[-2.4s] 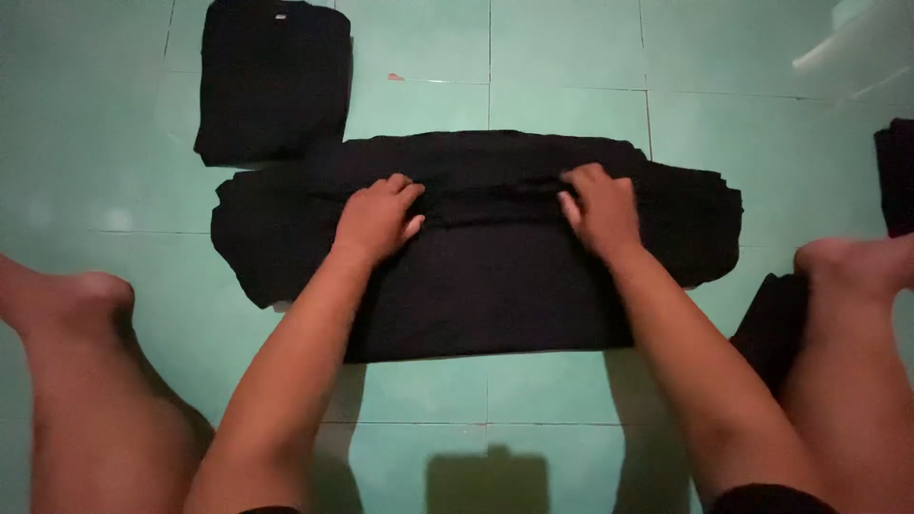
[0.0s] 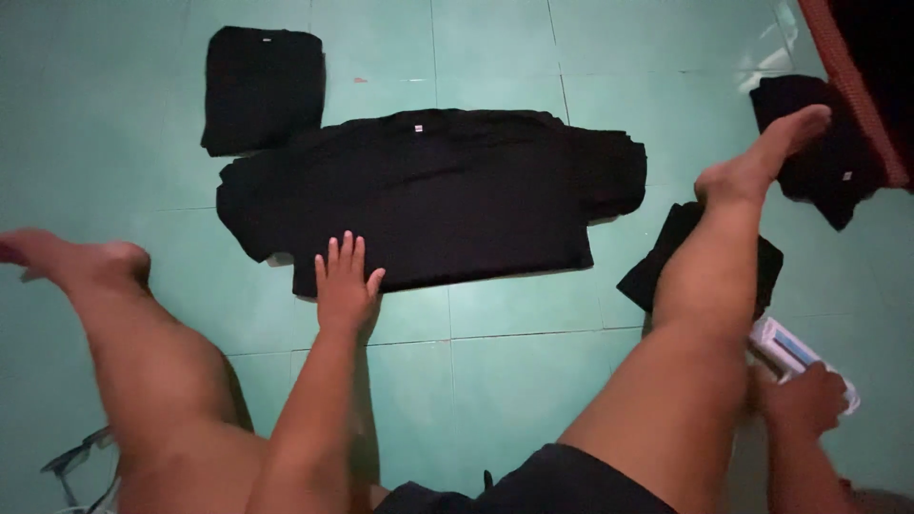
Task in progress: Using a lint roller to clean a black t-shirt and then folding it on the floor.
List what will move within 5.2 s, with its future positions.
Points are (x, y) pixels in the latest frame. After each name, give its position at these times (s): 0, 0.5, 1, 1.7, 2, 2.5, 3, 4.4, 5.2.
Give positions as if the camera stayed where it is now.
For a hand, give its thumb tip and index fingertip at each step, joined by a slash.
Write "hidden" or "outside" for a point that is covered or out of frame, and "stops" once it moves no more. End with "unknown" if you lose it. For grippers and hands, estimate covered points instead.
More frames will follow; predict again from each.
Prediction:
white lint roller: (794, 360) (826, 346) (783, 223) (350, 268) (424, 258) (357, 275) (494, 229) (434, 250) (452, 235)
left hand: (381, 268)/(360, 237) (361, 284)/(345, 250) (311, 176)/(296, 155) (311, 273)/(285, 278) (308, 274)/(285, 280) stops
right hand: (822, 117)/(827, 122) (717, 131)/(770, 78) (717, 184)/(747, 164) (373, 278)/(374, 258) (441, 268)/(443, 249) (378, 286)/(382, 265) (499, 245)/(516, 229) (455, 259)/(466, 246) (465, 248)/(483, 242)

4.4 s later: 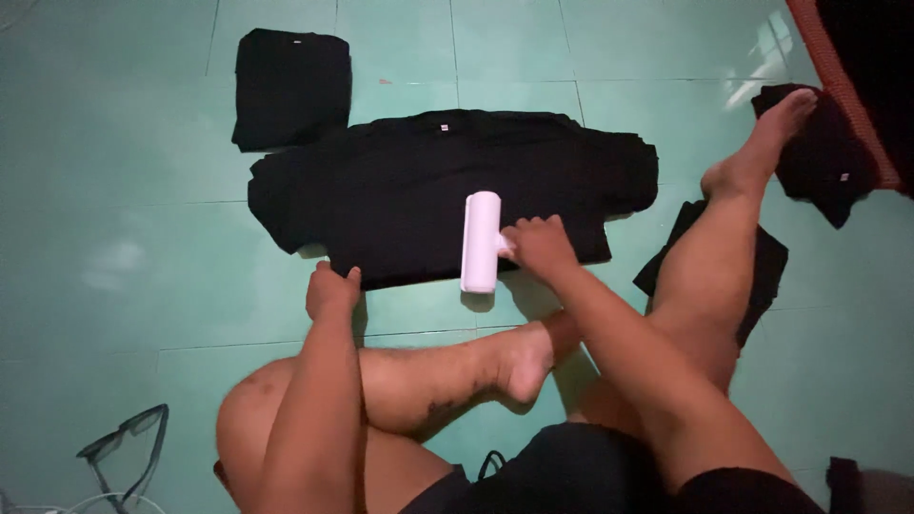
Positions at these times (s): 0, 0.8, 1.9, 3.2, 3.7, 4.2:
white lint roller: (483, 243) (501, 228) (544, 241) (611, 201) (621, 192) (605, 215)
left hand: (358, 270)/(333, 274) (358, 271)/(334, 274) (431, 312)/(444, 269) (425, 320)/(435, 286) stops
right hand: (504, 251)/(513, 239) (515, 240)/(529, 235) (565, 246)/(573, 236) (622, 200)/(637, 192) (637, 197)/(638, 204) (639, 209)/(637, 214)

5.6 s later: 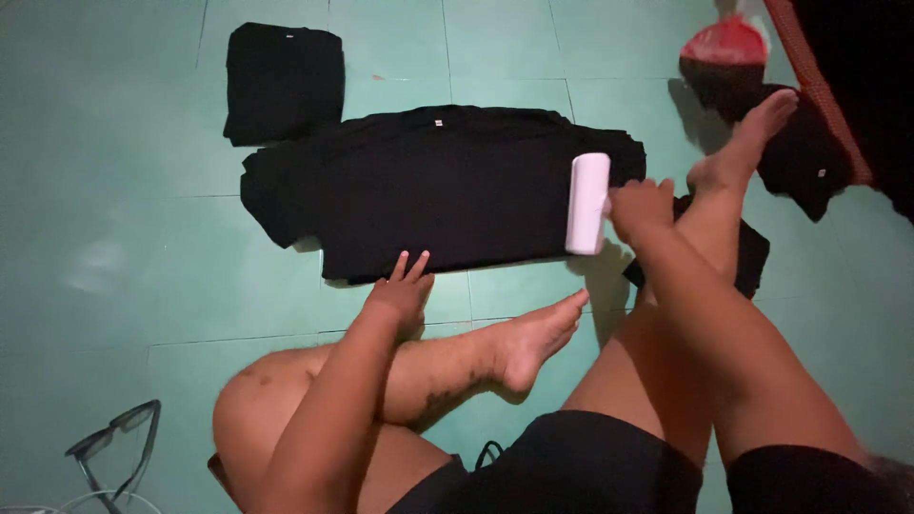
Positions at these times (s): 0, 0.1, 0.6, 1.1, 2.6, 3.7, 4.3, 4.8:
white lint roller: (590, 204) (575, 216) (582, 204) (556, 205) (529, 187) (511, 186) (518, 189) (520, 187)
left hand: (420, 315)/(429, 280) (421, 314)/(430, 279) (421, 316)/(429, 281) (418, 317)/(428, 282) (424, 302)/(428, 276) (418, 281)/(408, 281) (480, 241)/(467, 210) (461, 211)/(440, 181)
right hand: (621, 205)/(621, 209) (603, 219)/(607, 215) (605, 216)/(611, 208) (576, 213)/(580, 211) (556, 204)/(562, 194) (530, 187)/(539, 177) (539, 187)/(539, 186) (577, 136)/(598, 120)

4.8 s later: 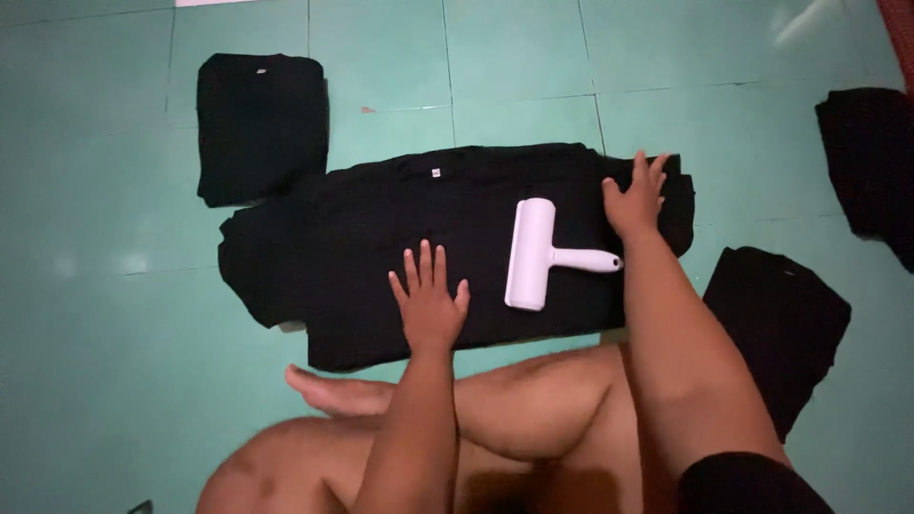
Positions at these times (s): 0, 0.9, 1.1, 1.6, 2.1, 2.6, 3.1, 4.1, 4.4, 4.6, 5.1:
white lint roller: (534, 254) (530, 251) (531, 253) (535, 249) (547, 218) (626, 210) (557, 188) (611, 176) (605, 203) (639, 198) (654, 161)
right hand: (606, 181)/(634, 156) (509, 237)/(551, 238) (508, 238)/(550, 229) (510, 237)/(558, 191) (525, 206)/(574, 156) (610, 188)/(657, 165) (539, 173)/(578, 131) (597, 155)/(637, 120) (593, 181)/(622, 151) (625, 180)/(661, 154) (633, 145)/(683, 106)

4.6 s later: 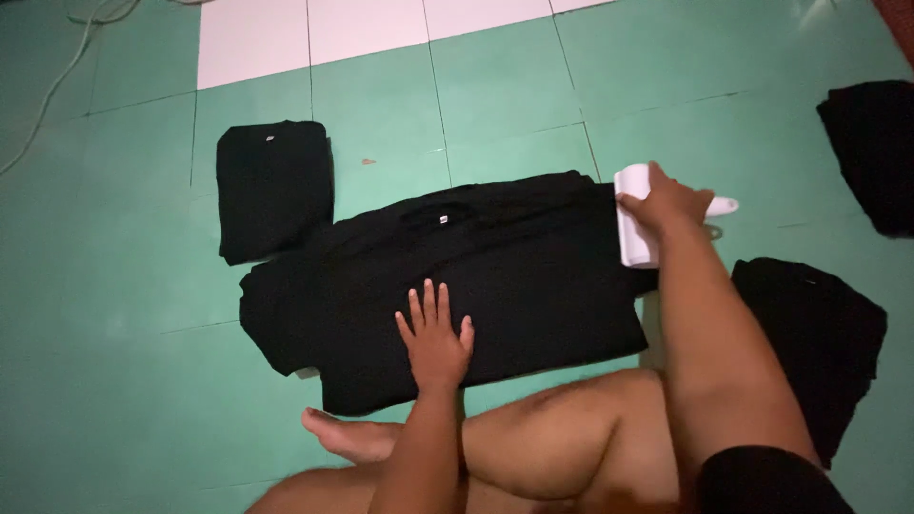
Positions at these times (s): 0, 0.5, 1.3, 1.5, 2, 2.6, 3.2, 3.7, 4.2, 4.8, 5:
white lint roller: (638, 216) (646, 179) (672, 198) (627, 178) (588, 220) (648, 159) (491, 286) (401, 270) (393, 277) (309, 278) (261, 299)
left hand: (468, 321)/(444, 287) (468, 319)/(444, 285) (466, 321)/(444, 286) (466, 319)/(444, 286) (465, 319)/(442, 285) (466, 320)/(442, 285) (515, 319)/(502, 301) (419, 296)/(408, 302) (371, 299)/(366, 284) (283, 296)/(280, 288) (238, 321)/(233, 310)
right hand: (621, 200)/(654, 170) (622, 165)/(667, 123) (652, 179)/(699, 148) (610, 162)/(652, 122) (565, 203)/(588, 165) (627, 149)/(692, 97) (508, 268)/(519, 268) (452, 304)/(471, 267) (459, 325)/(465, 288) stops

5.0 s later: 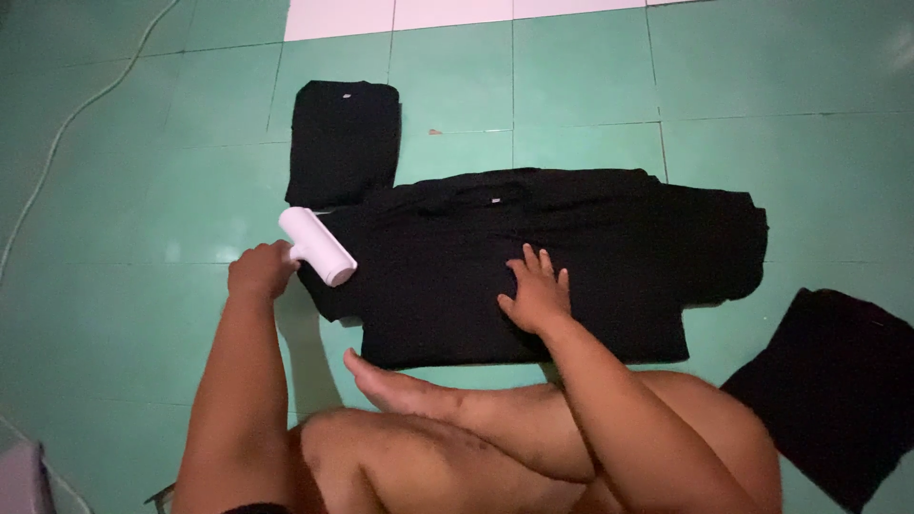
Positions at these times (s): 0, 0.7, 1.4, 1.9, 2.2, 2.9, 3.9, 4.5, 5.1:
white lint roller: (317, 247) (310, 287) (354, 277) (275, 288) (351, 259) (274, 257) (437, 183) (412, 242) (412, 259)
left hand: (295, 264)/(291, 253) (279, 307)/(282, 288) (330, 294)/(332, 276) (262, 316)/(254, 302) (321, 279)/(324, 263) (266, 288)/(255, 276) (401, 199)/(408, 185) (375, 250)/(381, 235) (378, 275)/(377, 256)

